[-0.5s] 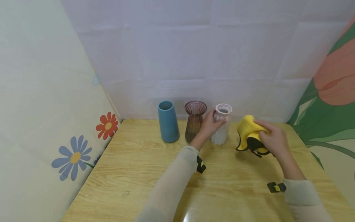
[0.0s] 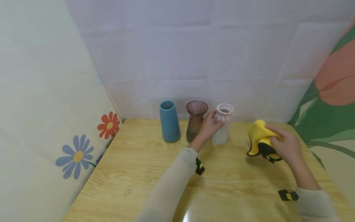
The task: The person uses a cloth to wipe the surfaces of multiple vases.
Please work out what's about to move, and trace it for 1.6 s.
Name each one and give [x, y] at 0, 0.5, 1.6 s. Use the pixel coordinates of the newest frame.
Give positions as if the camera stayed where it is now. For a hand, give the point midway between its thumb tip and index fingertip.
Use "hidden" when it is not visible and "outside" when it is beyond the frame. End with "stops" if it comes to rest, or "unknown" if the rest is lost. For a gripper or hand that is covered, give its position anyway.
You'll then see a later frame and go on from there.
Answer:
yellow cloth with black trim: [262, 140] [274, 144] [264, 158]
left hand: [215, 115] [213, 117] [212, 123]
right hand: [264, 131] [278, 136] [253, 162]

